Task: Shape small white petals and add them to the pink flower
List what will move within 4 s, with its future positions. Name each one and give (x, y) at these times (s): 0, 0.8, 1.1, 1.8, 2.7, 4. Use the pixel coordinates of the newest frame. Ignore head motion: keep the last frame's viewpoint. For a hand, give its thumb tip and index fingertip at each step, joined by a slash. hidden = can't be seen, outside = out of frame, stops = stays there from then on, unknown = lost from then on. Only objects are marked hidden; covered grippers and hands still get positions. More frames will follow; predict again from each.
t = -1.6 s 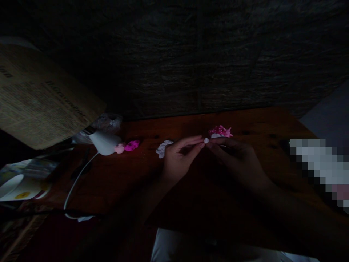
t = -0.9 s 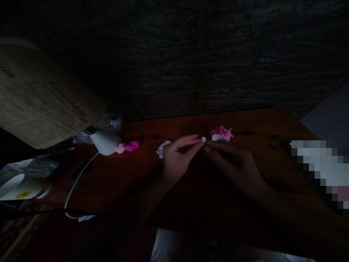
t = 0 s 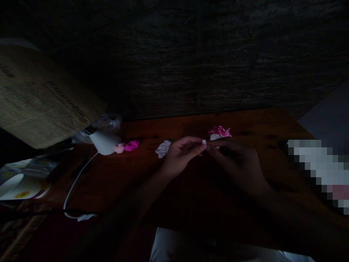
small white clay flower bud: (204, 142) (204, 143) (204, 144) (206, 145) (202, 150) hidden
white clay lump: (163, 148) (163, 148) (163, 148) (163, 148) (163, 148) (188, 158)
left hand: (207, 149)/(204, 143) (208, 150)/(205, 143) (207, 150)/(205, 143) (209, 152)/(207, 141) (206, 157)/(206, 150) (197, 159)/(195, 149)
right hand: (209, 149)/(205, 147) (210, 150)/(205, 148) (210, 151)/(205, 148) (209, 151)/(205, 149) (205, 156)/(203, 154) (201, 160)/(196, 157)

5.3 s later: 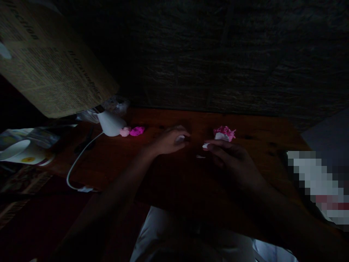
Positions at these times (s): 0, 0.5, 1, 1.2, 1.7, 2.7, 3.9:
white clay lump: (181, 138) (179, 140) (177, 141) (176, 141) (176, 142) (174, 143) hidden
left hand: (188, 143)/(192, 139) (204, 150)/(210, 146) (203, 140)/(203, 137) (190, 127)/(190, 126) (182, 139)/(184, 141) (178, 143)/(180, 136) (204, 149)/(207, 145)
right hand: (206, 146)/(202, 144) (206, 146)/(202, 148) (208, 144)/(207, 151) (209, 146)/(206, 148) (208, 146)/(202, 142) (203, 151)/(198, 145) (206, 148)/(203, 143)

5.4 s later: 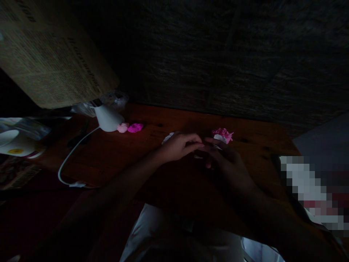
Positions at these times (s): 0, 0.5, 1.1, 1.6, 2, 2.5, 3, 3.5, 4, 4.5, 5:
left hand: (201, 146)/(202, 147) (201, 148)/(205, 148) (200, 144)/(202, 147) (204, 150)/(203, 150) (205, 154)/(207, 152) (205, 155)/(208, 153) (205, 154)/(210, 150) (205, 156)/(210, 150) (205, 152)/(209, 149) stops
right hand: (205, 145)/(202, 140) (206, 145)/(203, 141) (206, 145)/(203, 141) (205, 145)/(200, 148) (202, 149)/(202, 155) (201, 150)/(203, 158) (202, 149)/(205, 159) (202, 148)/(202, 156) (205, 146)/(206, 158) (208, 144)/(209, 158) (206, 145)/(206, 156)

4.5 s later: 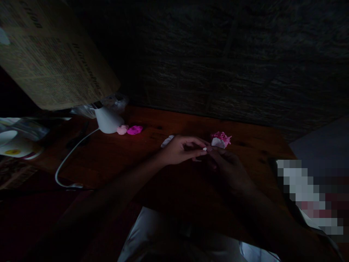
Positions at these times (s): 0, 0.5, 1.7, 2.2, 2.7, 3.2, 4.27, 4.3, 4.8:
small white clay petal: (204, 148) hidden hidden (199, 140) (199, 141) (198, 143) (196, 137) (196, 137) hidden
left hand: (206, 154)/(207, 151) (206, 154)/(208, 152) (206, 145)/(204, 147) (206, 144)/(201, 142) (206, 147)/(202, 144) (206, 147)/(200, 148) (204, 140)/(200, 146) (204, 140)/(200, 146) (203, 139)/(202, 144)
right hand: (207, 147)/(208, 161) (204, 149)/(204, 159) (205, 147)/(201, 155) (204, 148)/(199, 153) (203, 148)/(199, 156) (203, 149)/(199, 156) (202, 150)/(196, 156) (202, 150)/(197, 156) (205, 147)/(201, 155)

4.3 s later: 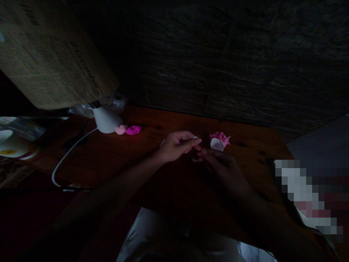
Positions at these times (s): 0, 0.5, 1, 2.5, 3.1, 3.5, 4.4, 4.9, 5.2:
small white clay petal: (195, 160) (195, 160) (195, 160) (195, 160) (195, 160) (197, 161) (202, 147) (201, 142) (202, 144)
left hand: (203, 140)/(199, 146) (202, 140)/(201, 144) (203, 140)/(199, 148) (206, 147)/(204, 155) (203, 149)/(204, 150) (198, 162)/(196, 153) (202, 148)/(203, 145) (204, 148)/(202, 140) (205, 151)/(204, 144)
right hand: (201, 150)/(196, 156) (204, 147)/(200, 155) (205, 147)/(201, 150) (205, 150)/(203, 147) (204, 151)/(203, 148) (208, 148)/(208, 145) (204, 151)/(202, 147) (207, 149)/(208, 144) (209, 148)/(210, 146)

